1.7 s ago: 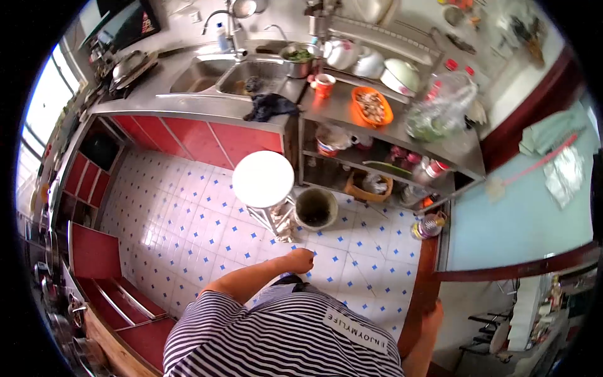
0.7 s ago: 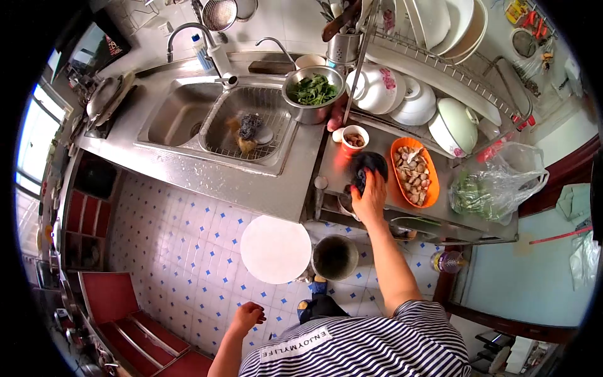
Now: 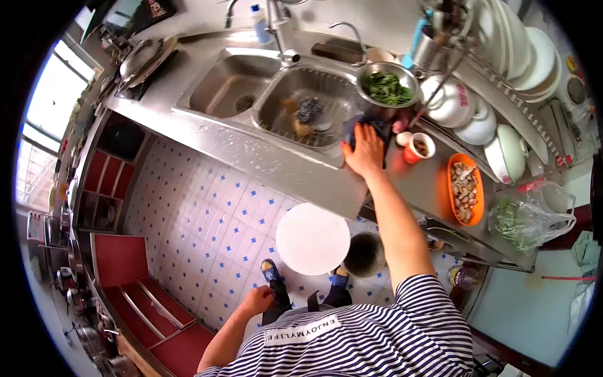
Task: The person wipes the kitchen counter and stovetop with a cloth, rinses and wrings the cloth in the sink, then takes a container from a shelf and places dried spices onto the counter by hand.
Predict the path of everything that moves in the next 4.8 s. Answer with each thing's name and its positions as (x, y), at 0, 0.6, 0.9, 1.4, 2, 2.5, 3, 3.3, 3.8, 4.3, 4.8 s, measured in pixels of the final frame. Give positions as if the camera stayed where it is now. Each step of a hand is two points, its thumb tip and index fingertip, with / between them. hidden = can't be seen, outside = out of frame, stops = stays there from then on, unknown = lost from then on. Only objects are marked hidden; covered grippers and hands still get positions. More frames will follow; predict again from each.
dark cleaning cloth: (366, 129) (204, 126) (154, 121) (142, 92) (171, 70) (219, 43) (259, 57) (288, 43) (245, 38) (239, 33) (189, 71)
dish soap bottle with blue cap: (261, 26) (261, 26) (261, 26) (261, 26) (261, 26) (261, 26) (261, 26) (266, 21) (215, 17) (195, 15) (226, 21)
left hand: (270, 296)/(272, 296) (174, 255)/(177, 257) (157, 257)/(161, 259) (136, 193)/(140, 195) (129, 117)/(129, 112) (140, 104)/(141, 101) (219, 32)/(222, 22) (260, 23)/(261, 14) (217, 16)/(215, 11) (196, 14)/(194, 11) (225, 22)/(224, 17)
right hand: (349, 143)/(361, 125) (194, 146)/(199, 128) (154, 138)/(151, 126) (144, 97)/(143, 94) (163, 78)/(171, 69) (218, 44)/(222, 40) (262, 51)/(271, 54) (282, 40)/(292, 39) (230, 41)/(238, 36) (230, 39)/(232, 39) (171, 80)/(171, 76)

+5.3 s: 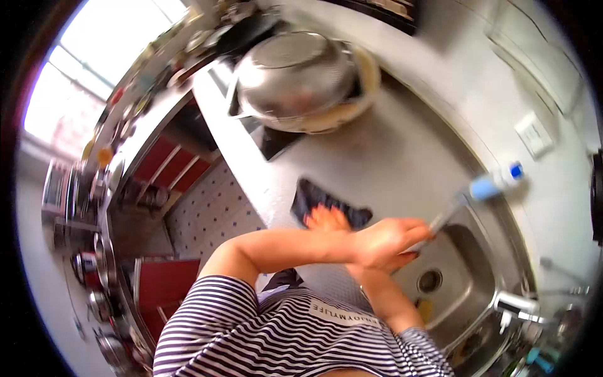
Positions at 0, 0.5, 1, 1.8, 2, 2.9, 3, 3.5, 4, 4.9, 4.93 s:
dark cleaning cloth: (322, 203) (330, 164) (224, 131) (202, 74) (211, 73) (141, 122) (131, 131) (149, 111) (200, 72) (210, 91) (212, 93)
empty white bowl: (177, 80) (177, 80) (177, 80) (177, 80) (177, 80) (125, 149) (122, 153) (129, 139) (147, 112) (159, 101) (158, 101)
left hand: (411, 256)/(428, 234) (214, 257)/(218, 252) (176, 208)/(179, 207) (162, 100)/(166, 102) (166, 87)/(171, 91) (122, 158)/(125, 156) (120, 161)/(122, 159) (126, 149)/(129, 147) (142, 120)/(146, 119) (153, 107)/(158, 112) (153, 107)/(158, 113)
right hand: (324, 231)/(320, 213) (323, 183)/(327, 174) (214, 138)/(220, 128) (203, 68)/(205, 64) (209, 70)/(215, 64) (139, 124)/(139, 120) (131, 136)/(130, 133) (150, 113)/(149, 111) (201, 71)/(202, 67) (211, 91)/(213, 85) (213, 94)/(215, 88)

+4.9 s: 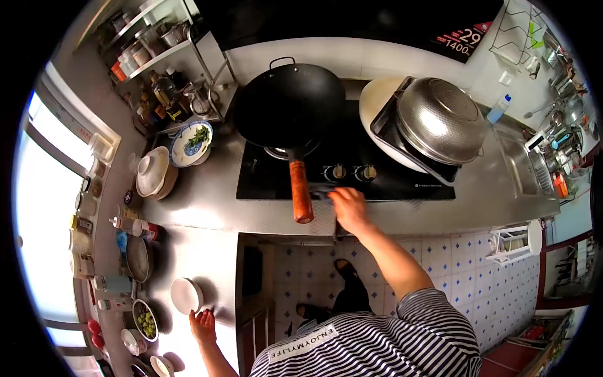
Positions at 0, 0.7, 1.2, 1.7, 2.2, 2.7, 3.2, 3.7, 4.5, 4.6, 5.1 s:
dark cleaning cloth: (332, 201) (329, 154) (323, 155) (265, 189) (293, 203) (386, 196) (469, 189) (496, 203) (539, 198) (540, 196) (531, 166)
left hand: (189, 311)/(201, 311) (233, 321)/(239, 320) (249, 314)/(254, 313) (250, 323)/(256, 322) (258, 317)/(262, 316) (279, 314)/(282, 315) (367, 294)/(368, 295) (418, 259)/(418, 261) (512, 216)/(510, 218) (521, 213)/(519, 215) (535, 186)/(533, 188)
right hand: (336, 202)/(333, 192) (326, 133)/(340, 117) (317, 133)/(323, 119) (262, 173)/(266, 163) (290, 197)/(292, 183) (389, 179)/(395, 169) (470, 184)/(471, 179) (495, 201)/(498, 193) (541, 192)/(543, 189) (542, 189)/(543, 186) (537, 162)/(532, 161)

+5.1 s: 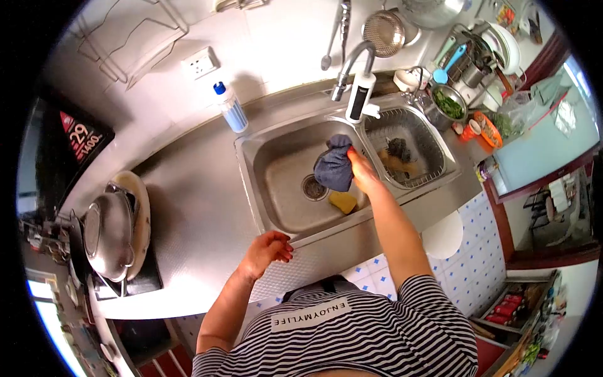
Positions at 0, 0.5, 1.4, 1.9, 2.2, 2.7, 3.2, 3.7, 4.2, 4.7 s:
dark cleaning cloth: (334, 165) (331, 165) (334, 147) (327, 168) (336, 158) (355, 138) (350, 140) (348, 153) (354, 156) (338, 161)
left hand: (283, 242)/(289, 240) (325, 168)/(318, 157) (333, 133)/(326, 125) (322, 152)/(319, 145) (332, 139)/(338, 132) (337, 134)/(341, 128) (332, 138)/(335, 130) (330, 136)/(328, 133) (335, 139)/(335, 135) (335, 133)/(329, 134)
right hand: (350, 149)/(342, 150) (342, 141)/(335, 145) (333, 124)/(333, 136) (291, 123)/(291, 137) (330, 138)/(326, 144) (366, 84)/(367, 84) (378, 78)/(378, 81) (480, 152)/(476, 153) (470, 149)/(466, 145) (338, 151)/(333, 141)

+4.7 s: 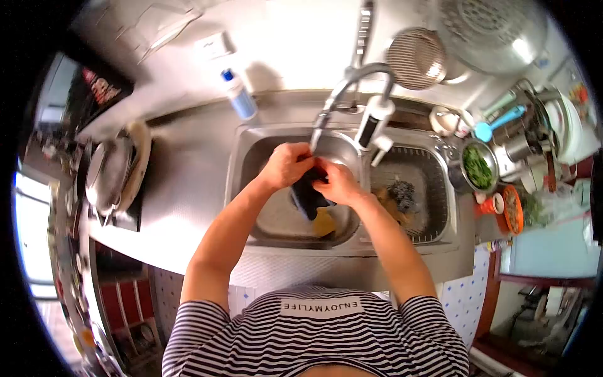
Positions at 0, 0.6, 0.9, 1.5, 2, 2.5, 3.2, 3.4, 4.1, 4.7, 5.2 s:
dark cleaning cloth: (309, 191) (293, 178) (301, 175) (290, 191) (277, 192) (299, 196) (301, 189) (309, 179) (298, 192) (298, 199) (304, 202)
left hand: (314, 161)/(310, 160) (272, 171)/(276, 162) (278, 173)/(295, 184) (283, 186)/(290, 191) (283, 190)/(290, 193) (296, 185)/(300, 184) (295, 197)/(293, 192) (282, 179)/(302, 183) (293, 186)/(304, 186) (295, 189)/(304, 188) (309, 191)/(313, 192)
right hand: (316, 180)/(315, 166) (310, 174)/(306, 157) (299, 162)/(303, 158) (284, 186)/(291, 185) (279, 195)/(286, 193) (303, 179)/(309, 181) (303, 159)/(303, 173) (275, 189)/(282, 184) (296, 187)/(299, 184) (302, 179)/(306, 180) (307, 167)/(311, 180)

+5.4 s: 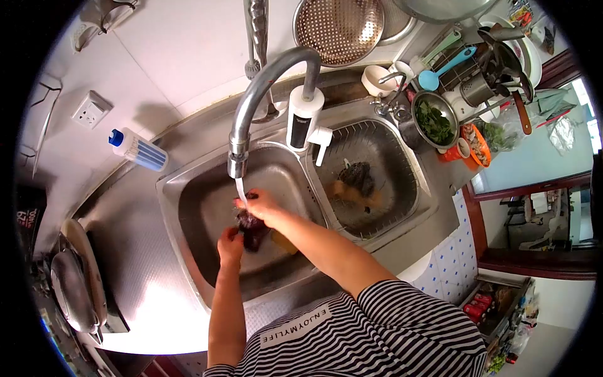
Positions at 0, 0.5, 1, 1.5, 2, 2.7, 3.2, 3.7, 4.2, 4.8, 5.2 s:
dark cleaning cloth: (251, 227) (250, 230) (238, 229) (253, 229) (255, 236) (241, 231) (234, 224) (236, 211) (258, 209) (254, 226) (267, 221)
left hand: (239, 233)/(238, 229) (243, 221)/(252, 214) (239, 222)/(249, 223) (244, 223)/(253, 221) (254, 232)/(257, 226) (240, 224)/(250, 221) (237, 222)/(248, 220) (211, 220)/(238, 220) (253, 197)/(260, 194) (242, 212)/(248, 212) (248, 228)/(261, 216)
right hand: (234, 203)/(240, 199) (244, 216)/(246, 207) (233, 256)/(234, 249) (243, 203)/(249, 202) (239, 192)/(247, 196) (238, 227)/(240, 225) (239, 228)/(243, 224) (246, 208)/(243, 189) (279, 221)/(272, 208) (316, 148)/(318, 160) (285, 197)/(269, 200)

